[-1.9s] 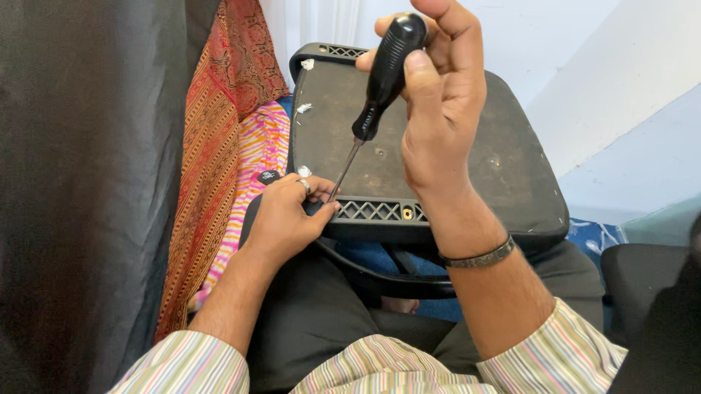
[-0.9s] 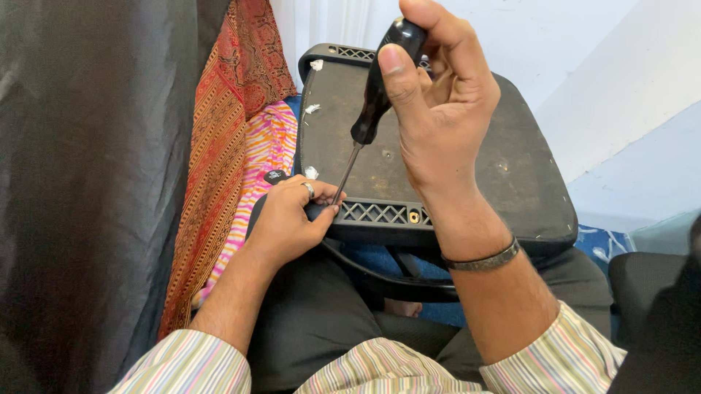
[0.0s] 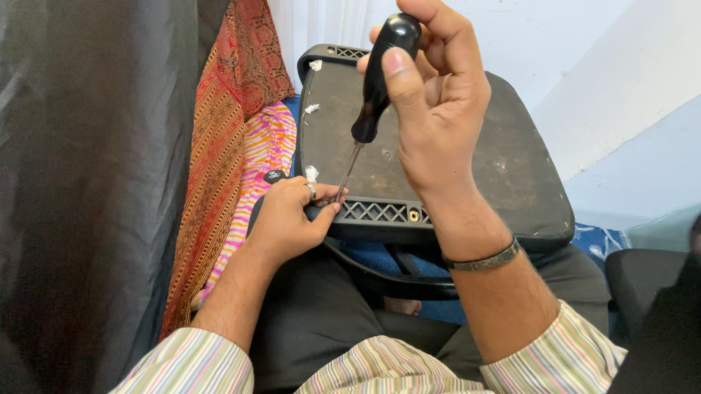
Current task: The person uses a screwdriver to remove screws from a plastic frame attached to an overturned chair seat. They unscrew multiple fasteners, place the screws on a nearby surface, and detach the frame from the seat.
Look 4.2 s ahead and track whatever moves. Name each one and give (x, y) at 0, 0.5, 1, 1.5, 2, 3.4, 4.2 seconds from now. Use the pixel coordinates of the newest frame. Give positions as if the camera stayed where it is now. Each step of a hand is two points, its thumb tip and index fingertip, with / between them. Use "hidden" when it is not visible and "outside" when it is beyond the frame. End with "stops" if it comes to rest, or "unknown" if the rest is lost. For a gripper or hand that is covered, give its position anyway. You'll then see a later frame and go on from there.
right hand: (392, 58)/(406, 17) (378, 55)/(403, 14) (406, 46)/(405, 15) (415, 50)/(410, 11) (417, 43)/(411, 4) (432, 41)/(415, 6) (380, 49)/(391, 2)

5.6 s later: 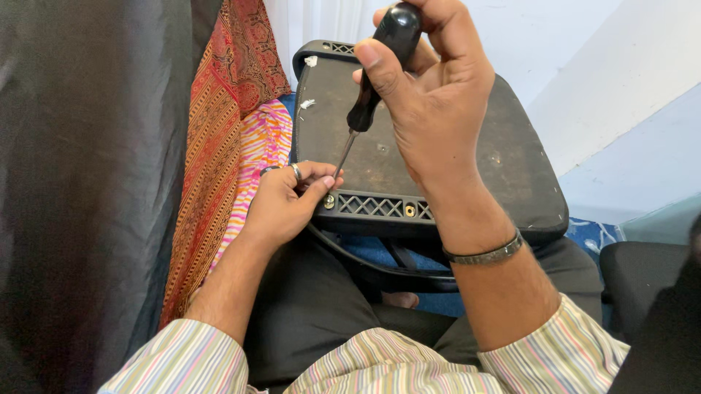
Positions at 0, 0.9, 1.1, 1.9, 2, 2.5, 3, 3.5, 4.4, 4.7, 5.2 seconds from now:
large black-handled screwdriver: (368, 98) (380, 103) (380, 103) (372, 97) (367, 96) (362, 101) (358, 97) (301, 75) (236, 75) (231, 76) (230, 76)
small metal screw: (330, 200) (332, 203) (331, 202) (329, 203) (329, 204) (328, 206) (331, 205) (329, 202) (328, 203) (328, 203) (344, 161)
left hand: (329, 182)/(337, 173) (336, 185)/(345, 178) (336, 184)/(344, 177) (340, 186)/(338, 178) (340, 187)/(340, 178) (339, 187)/(339, 177) (344, 189)/(339, 182) (325, 172)/(324, 164) (296, 158)/(296, 149) stops
right hand: (366, 53)/(394, 11) (366, 39)/(406, 17) (372, 33)/(407, 14) (399, 31)/outside (388, 37)/(391, 6) (380, 52)/(384, 2) (363, 55)/(382, 2) (388, 69)/(385, 27) (331, 205)/(326, 198) (333, 203)/(323, 198) (353, 170)/(353, 162)

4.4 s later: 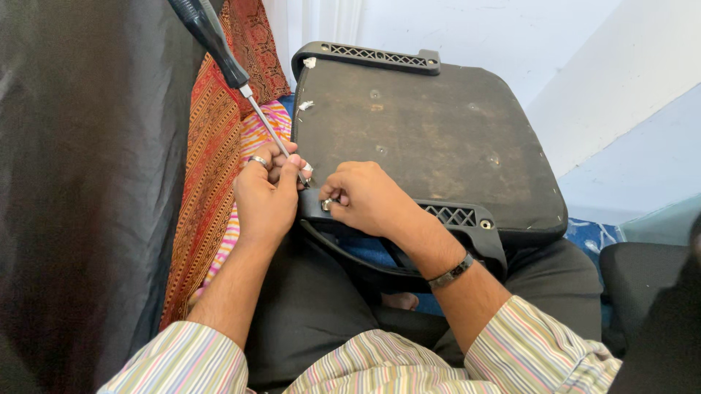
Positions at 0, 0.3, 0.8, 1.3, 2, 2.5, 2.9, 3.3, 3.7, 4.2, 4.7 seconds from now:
large black-handled screwdriver: (234, 77) (229, 78) (229, 78) (381, 85) (700, 162) (677, 170) (618, 100) (444, 125) (404, 160) (400, 164) (409, 166)
black plastic armrest frame: (405, 232) (405, 232) (405, 232) (405, 232) (405, 232) (405, 232) (405, 232) (403, 238) (412, 246) (605, 155) outside
small metal screw: (326, 204) (326, 204) (341, 161) (447, 147) hidden hidden (671, 309) stops
left hand: (294, 158)/(294, 150) (293, 159)/(294, 148) (291, 159)/(291, 148) (405, 175)/(407, 165) (646, 240)/(652, 238) (618, 243)/(627, 240) (559, 182)/(568, 180) (390, 145)/(379, 146) (363, 151)/(348, 155) (365, 157)/(347, 159) (375, 158)/(356, 160)
right hand: (330, 205)/(324, 199) (331, 203)/(322, 198) (351, 171)/(351, 162) (445, 146)/(453, 145) (658, 249)/(668, 248) (654, 303)/(654, 300) (566, 191)/(573, 181) (435, 242)/(436, 211) (451, 244)/(455, 224) (672, 154)/(688, 133) outside

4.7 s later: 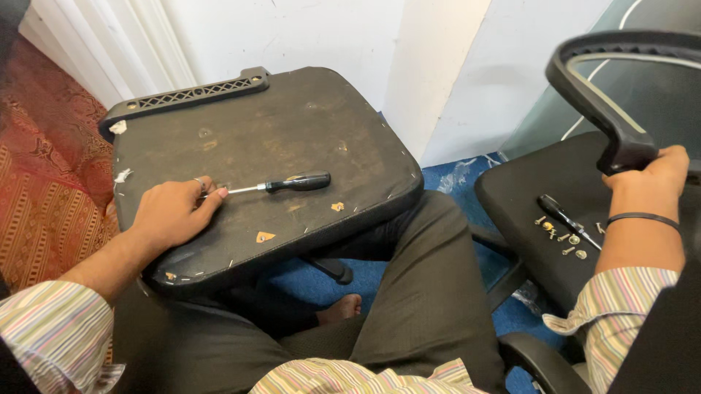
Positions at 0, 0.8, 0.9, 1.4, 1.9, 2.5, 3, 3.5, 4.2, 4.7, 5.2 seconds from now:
large black-handled screwdriver: (268, 186) (269, 189) (268, 189) (263, 192) (223, 138) (207, 130) (175, 157) (146, 158) (58, 175) (45, 155) (44, 137)
black chair seat: (263, 175) (263, 175) (263, 175) (263, 175) (260, 174) (226, 201) (237, 196) (231, 199) (212, 197) (213, 193) (216, 180)
black plastic armrest frame: (624, 98) (660, 166) (657, 165) (630, 156) (554, 179) stops
left hand: (223, 193)/(210, 201) (223, 196)/(206, 204) (223, 196)/(204, 204) (227, 206)/(207, 206) (192, 176)/(182, 197) (195, 179)/(181, 204) (209, 228)/(150, 215) (136, 212)/(106, 214) (93, 239)/(72, 262) (122, 216)/(68, 221) (116, 185)/(66, 197)
right hand: (661, 147)/(651, 148) (670, 208)/(667, 219) (671, 207)/(669, 218) (649, 140)/(640, 151) (391, 171)/(398, 175) (331, 178)/(342, 181) (328, 146)/(333, 112) (332, 163)/(347, 131) (312, 226)/(354, 209) (281, 227)/(327, 232) (263, 238)/(303, 239)

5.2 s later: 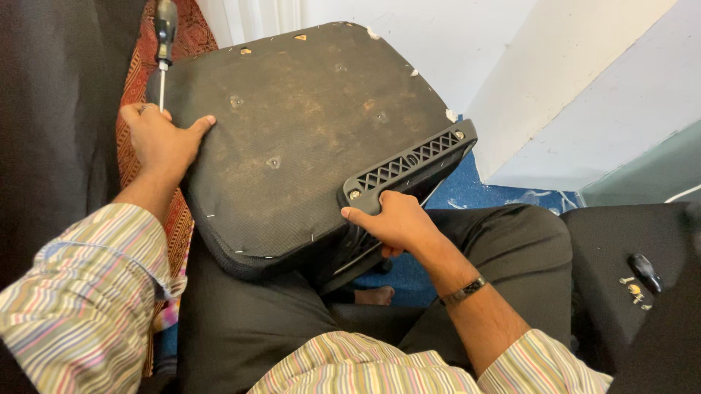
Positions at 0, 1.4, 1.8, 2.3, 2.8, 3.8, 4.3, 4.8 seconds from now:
large black-handled screwdriver: (163, 59) (186, 75) (294, 78) (394, 98) (391, 86) (400, 103) (393, 103) (391, 103)
black chair seat: (307, 142) (320, 136) (320, 141) (313, 142) stops
left hand: (211, 121)/(166, 121) (218, 123)/(189, 128) (275, 130)/(280, 151) (362, 161)/(375, 168) (372, 167)/(383, 159) (375, 177)/(384, 175) (371, 175)/(381, 172) (369, 170)/(378, 170)
right hand: (345, 212)/(378, 224) (330, 220)/(367, 238) (341, 213)/(385, 241) (393, 81)/(407, 62) (399, 67)/outside (412, 51)/(447, 6) (404, 59)/(437, 7) (402, 56)/(431, 7)

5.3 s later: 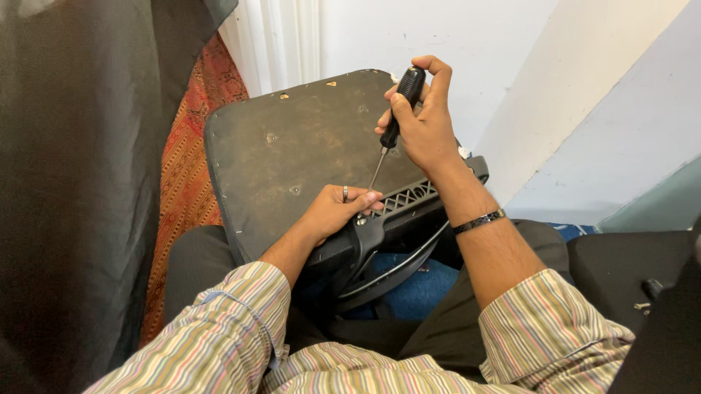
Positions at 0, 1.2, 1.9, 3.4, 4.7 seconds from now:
large black-handled screwdriver: (390, 137) (383, 136) (375, 136) (386, 144) (392, 142)
right hand: (396, 94)/(416, 61) (379, 91)/(400, 62) (366, 93)/(384, 60) (393, 77)/(396, 79) (411, 68)/(391, 91)

